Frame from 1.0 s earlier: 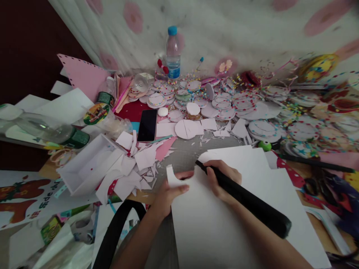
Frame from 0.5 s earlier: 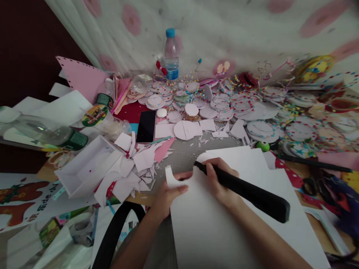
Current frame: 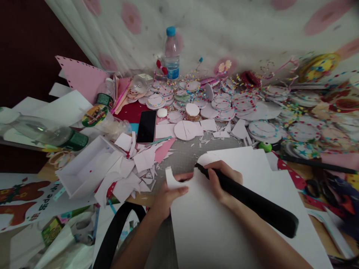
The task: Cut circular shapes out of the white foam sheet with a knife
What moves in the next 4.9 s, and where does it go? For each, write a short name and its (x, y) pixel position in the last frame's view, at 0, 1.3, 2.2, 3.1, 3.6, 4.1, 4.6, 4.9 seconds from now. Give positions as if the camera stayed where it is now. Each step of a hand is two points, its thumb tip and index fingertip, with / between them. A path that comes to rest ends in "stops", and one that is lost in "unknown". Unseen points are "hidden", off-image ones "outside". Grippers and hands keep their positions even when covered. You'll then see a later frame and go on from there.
black utility knife: (244, 197) (255, 190) (285, 184) (261, 159) (263, 161) (262, 159) (251, 160) (246, 146)
white foam sheet with cutouts: (216, 225) (218, 224) (217, 222) (209, 207) (210, 205) (209, 199) (205, 197) (205, 200)
left hand: (190, 188)/(191, 176) (190, 188)/(191, 176) (190, 158)/(186, 141) (211, 156)/(203, 155) (211, 151)/(202, 155) (208, 155)/(201, 157) (203, 158)/(195, 160) (202, 159)/(191, 160)
right hand: (211, 170)/(207, 172) (220, 173)/(216, 175) (259, 164)/(251, 167) (238, 141)/(230, 145) (237, 143)/(230, 145) (235, 143)/(233, 142) (220, 147)/(220, 141) (218, 140)/(217, 138)

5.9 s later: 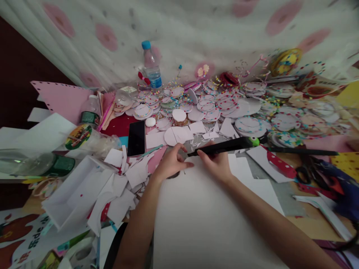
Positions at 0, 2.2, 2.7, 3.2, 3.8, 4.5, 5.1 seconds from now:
black utility knife: (221, 147) hidden outside outside (358, 222) (246, 171) (256, 166)
white foam sheet with cutouts: (203, 214) (243, 257) (243, 258) (237, 246) (209, 215) (210, 220) (211, 215)
left hand: (194, 165)/(186, 153) (232, 235)/(240, 245) (224, 227)/(220, 241) (212, 206)/(205, 222) (181, 171)/(176, 165) (208, 166)/(203, 161) (198, 160)/(197, 154)

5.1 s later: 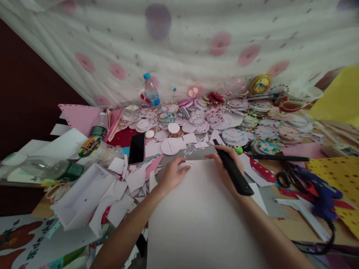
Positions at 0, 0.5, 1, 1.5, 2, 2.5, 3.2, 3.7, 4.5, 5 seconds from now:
black utility knife: (232, 169) (240, 157) (212, 161) (217, 163) (215, 164) (214, 166) (217, 167) (217, 167) (218, 176) (216, 185)
white foam sheet with cutouts: (200, 216) (205, 209) stops
left hand: (188, 166)/(188, 161) (201, 191)/(196, 166) (191, 182)/(193, 172) (187, 181)/(193, 175) (186, 180)/(192, 175) (189, 179)/(189, 164) unknown
right hand: (214, 154)/(216, 145) (221, 149)/(218, 149) (202, 155)/(196, 149) (199, 160)/(199, 156) (198, 160)/(196, 156) (197, 160)/(193, 157) (199, 161)/(195, 159) (199, 162)/(195, 159) (200, 165)/(198, 164) (199, 169)/(200, 168)

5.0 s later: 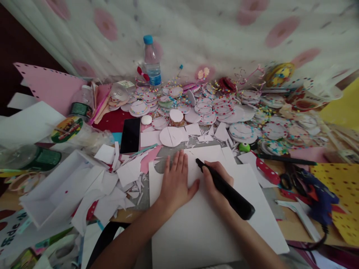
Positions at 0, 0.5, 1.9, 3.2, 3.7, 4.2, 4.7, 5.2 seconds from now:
black utility knife: (224, 188) (220, 190) (207, 206) (285, 239) (283, 240) (271, 237) (257, 233) (273, 244)
white foam sheet with cutouts: (202, 204) (202, 204) (201, 203) (205, 204) (203, 205) (201, 206) (203, 210) (207, 225)
left hand: (199, 178)/(187, 155) (197, 179)/(187, 155) (192, 179)/(186, 155) (199, 171)/(197, 161) (196, 174)/(194, 165) (191, 173)/(190, 164) (186, 175)/(176, 173) (190, 173)/(182, 183)
right hand: (205, 167)/(205, 166) (199, 174)/(202, 169) (197, 183)/(194, 180) (261, 225)/(250, 213) (264, 233)/(250, 217) (249, 225)/(238, 212) (235, 213)/(236, 204) (240, 211)/(242, 202)

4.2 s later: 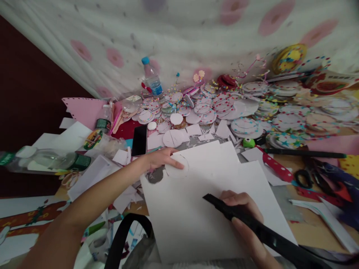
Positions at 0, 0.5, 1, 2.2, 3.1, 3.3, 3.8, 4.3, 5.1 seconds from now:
black utility knife: (258, 229) (250, 227) (253, 233) (218, 168) (208, 164) (211, 167) (213, 172) (213, 176) (213, 171)
white foam sheet with cutouts: (200, 202) (201, 207) (204, 224) (201, 221) (197, 219) (196, 219) stops
left hand: (185, 169)/(187, 162) (182, 172)/(176, 171) (187, 171)/(180, 179) (194, 189)/(183, 182) (188, 179)/(182, 175) (183, 179)/(182, 175) (179, 179)/(181, 175) (176, 179)/(181, 175) (175, 177)/(181, 174)
right hand: (236, 217)/(229, 205) (230, 208)/(231, 199) (226, 203)/(228, 194) (198, 152)/(201, 142) (187, 161)/(191, 163) (189, 163)/(192, 164) (190, 167)/(192, 167) (188, 173)/(191, 172) (190, 171)/(193, 171)

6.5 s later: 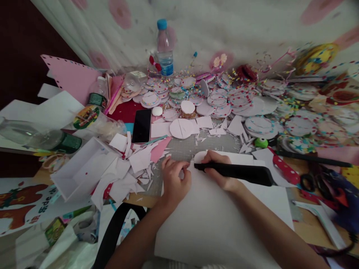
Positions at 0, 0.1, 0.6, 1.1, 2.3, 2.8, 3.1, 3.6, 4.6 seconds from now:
black utility knife: (234, 171) (234, 170) (235, 169) (235, 165) (243, 158) (277, 193) (289, 208) (300, 218) (241, 188)
white foam sheet with cutouts: (208, 213) (208, 213) (208, 213) (207, 212) (212, 224) (218, 261) (217, 263) (209, 262) (209, 242)
left hand: (184, 169)/(191, 167) (184, 169)/(191, 167) (184, 169)/(191, 168) (183, 170)/(191, 168) (196, 172)/(190, 173) (211, 221)/(209, 209) (205, 209)/(207, 202) (201, 211)/(206, 201) unknown
right hand: (206, 169)/(207, 168) (206, 170)/(207, 168) (209, 171)/(210, 169) (209, 170)/(209, 168) (223, 146)/(225, 139) (232, 157)/(233, 144) (235, 161)/(237, 148) (233, 163)/(235, 151) (218, 160)/(216, 152)

